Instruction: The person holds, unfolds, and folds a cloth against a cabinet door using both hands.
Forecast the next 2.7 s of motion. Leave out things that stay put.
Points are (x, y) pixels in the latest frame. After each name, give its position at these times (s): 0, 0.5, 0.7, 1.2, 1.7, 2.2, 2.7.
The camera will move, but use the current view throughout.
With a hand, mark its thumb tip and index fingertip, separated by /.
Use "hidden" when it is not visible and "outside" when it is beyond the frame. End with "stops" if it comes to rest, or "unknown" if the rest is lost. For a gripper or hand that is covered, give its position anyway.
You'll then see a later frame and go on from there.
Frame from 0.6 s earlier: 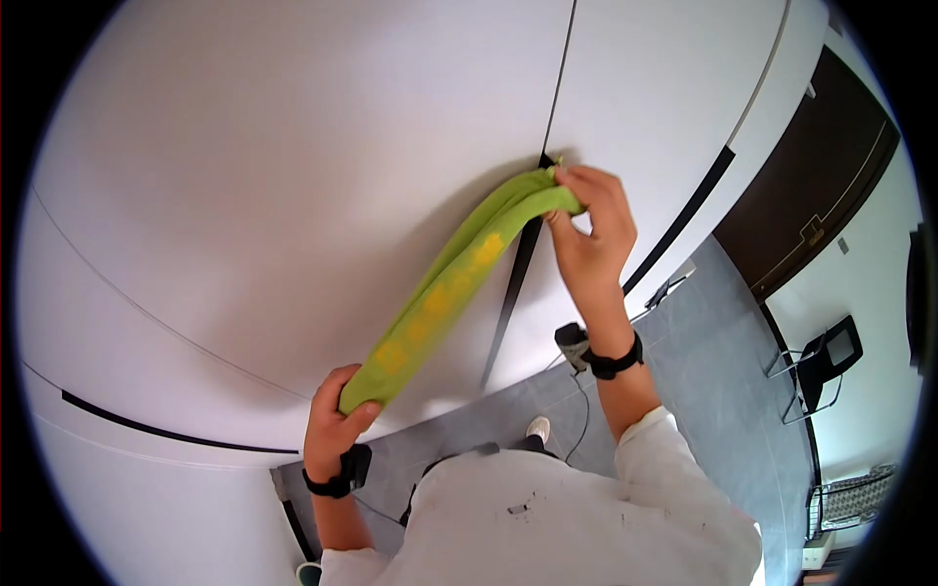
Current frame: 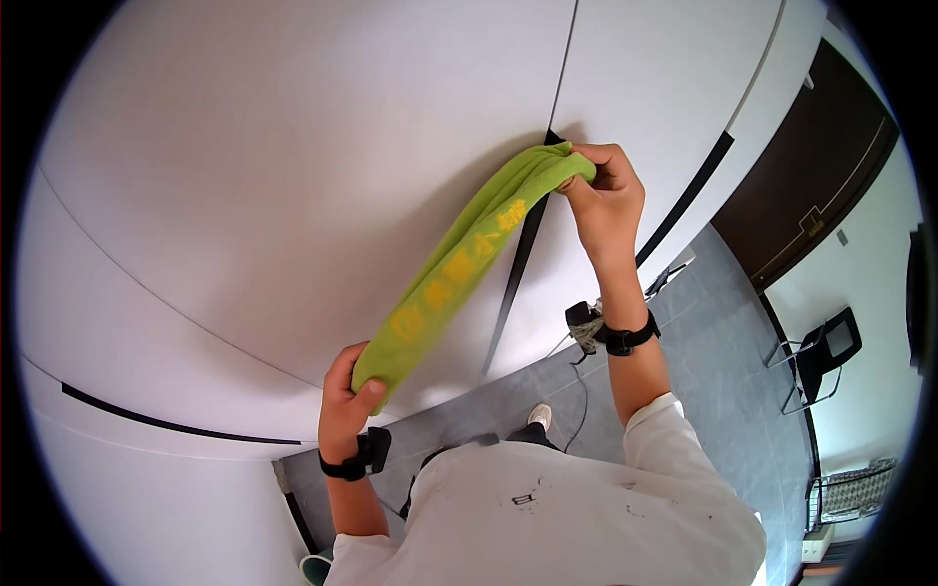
left hand: (380, 382)/(377, 348) (357, 371)/(369, 342) (364, 359)/(376, 333) (356, 382)/(346, 342) (403, 390)/(390, 360) (389, 389)/(374, 357) (380, 388)/(362, 365)
right hand: (555, 167)/(567, 152) (550, 173)/(555, 157) (559, 166)/(561, 154) (549, 175)/(554, 166) (563, 155)/(561, 148) (570, 142)/(566, 145) (557, 144)/(557, 147)

